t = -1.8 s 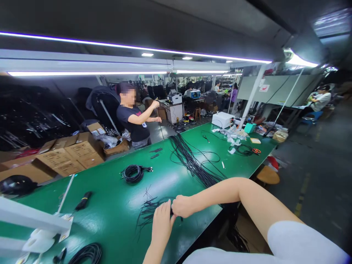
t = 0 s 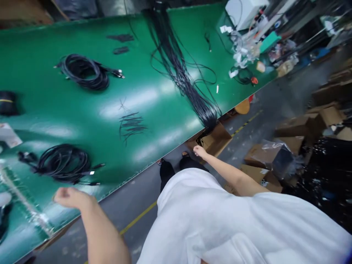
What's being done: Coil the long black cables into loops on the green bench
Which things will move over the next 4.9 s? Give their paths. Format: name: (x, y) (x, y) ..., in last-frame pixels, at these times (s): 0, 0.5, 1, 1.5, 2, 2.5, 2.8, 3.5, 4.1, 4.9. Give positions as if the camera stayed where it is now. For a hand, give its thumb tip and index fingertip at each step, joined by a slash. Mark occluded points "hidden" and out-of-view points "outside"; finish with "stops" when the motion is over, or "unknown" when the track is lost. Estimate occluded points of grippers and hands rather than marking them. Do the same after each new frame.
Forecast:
black cable: hidden (208, 128) (255, 150) (187, 146) (185, 167) (211, 171) (209, 170) (208, 172) (193, 178) (189, 177)
left hand: (75, 179)/(71, 182) (182, 161)/(181, 159) (213, 154)/(213, 156) (187, 185)/(185, 187) (154, 231)/(155, 216) (214, 176)/(214, 172) (211, 176)/(212, 174) (216, 173)/(215, 171) (195, 170)/(195, 167) (196, 179)/(193, 172)
right hand: (192, 148)/(193, 149) (207, 133)/(208, 134) unknown

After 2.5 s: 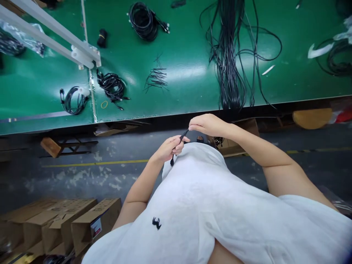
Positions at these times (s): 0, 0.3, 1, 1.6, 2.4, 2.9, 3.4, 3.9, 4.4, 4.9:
black cable: (184, 136) (182, 133) (180, 134) (167, 134) (161, 126) (136, 111) (153, 124) (185, 138) (151, 127) (188, 140)
left hand: (180, 138)/(187, 140) (176, 135)/(182, 138) (184, 137)/(189, 141) (169, 124)/(174, 126) (159, 124)/(165, 123) (101, 111)/(110, 108) (141, 118)/(148, 122) (178, 142)/(183, 147) (154, 127)/(157, 121) (183, 138)/(186, 142)
right hand: (189, 127)/(191, 130) (194, 116)/(194, 122) (188, 140)/(191, 141) (193, 153)/(196, 152) (208, 130)/(214, 130) unknown

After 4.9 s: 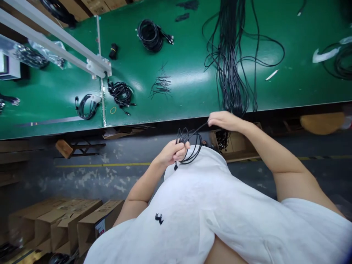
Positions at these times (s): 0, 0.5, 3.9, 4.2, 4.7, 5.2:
black cable: (189, 144) (164, 135) (151, 106) (139, 116) (135, 125) (153, 111)
black twist tie: hidden hidden hidden hidden (172, 87) (162, 121)
left hand: (183, 144)/(187, 147) (177, 138)/(179, 140) (150, 107)/(147, 116) (132, 112)/(135, 120) (132, 125)/(138, 131) (147, 110)/(152, 119)
right hand: (211, 122)/(212, 127) (196, 154)/(200, 154) (155, 117)/(157, 121) (182, 108)/(182, 109) (174, 86)/(173, 88) (163, 125)/(164, 128)

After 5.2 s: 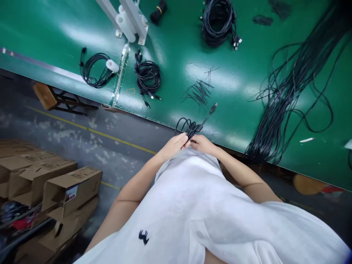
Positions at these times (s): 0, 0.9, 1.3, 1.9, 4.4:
black cable: (188, 129) (175, 141) (175, 137) (181, 140) (181, 118)
black twist tie: (191, 140) (179, 144) hidden hidden hidden
left hand: (189, 135)/(187, 143) (179, 143)/(177, 146) (186, 144)/(183, 144) (187, 138)/(186, 137) (185, 115)/(182, 109)
right hand: (190, 145)/(189, 148) (181, 146)/(183, 148) (186, 150)/(181, 149) (186, 137)/(187, 135) (191, 114)/(196, 113)

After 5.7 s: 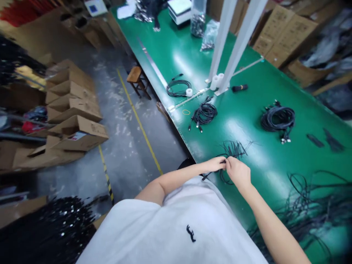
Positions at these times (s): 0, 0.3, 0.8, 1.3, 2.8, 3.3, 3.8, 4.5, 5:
black cable: (225, 169) (222, 138) (208, 112) stops
black cable: hidden hidden hidden (242, 238) outside (198, 203) (196, 191) (188, 219) (187, 225)
left hand: (227, 166)/(227, 168) (219, 129)/(221, 132) (203, 109)/(203, 107) (195, 126)/(195, 123) (198, 221)/(193, 218) (176, 194)/(176, 194) (161, 169)/(168, 171) (185, 207)/(182, 219) (191, 232)/(186, 227)
right hand: (227, 161)/(226, 165) (223, 159)/(219, 163) (202, 180)/(198, 182) (231, 225)/(232, 229) unknown

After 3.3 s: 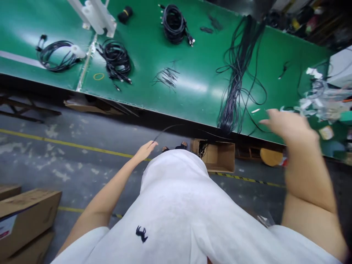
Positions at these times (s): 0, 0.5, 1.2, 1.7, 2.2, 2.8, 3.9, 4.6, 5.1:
black cable: (171, 128) (157, 117) (167, 138) (167, 139) (142, 126) (179, 137) (66, 133) (173, 146) (144, 124)
left hand: (156, 144)/(158, 146) (103, 121)/(114, 120) (152, 129)/(156, 136) (170, 137)/(170, 143) (123, 115)/(129, 115) (184, 140)/(183, 144) unknown
right hand: (255, 115)/(262, 114) (199, 135)/(198, 137) (194, 120)/(190, 124) (170, 150)/(172, 150) (196, 143)/(195, 145) (184, 140)/(188, 141) (214, 138)/(208, 141) (185, 138)/(184, 141) (192, 155)/(194, 157)

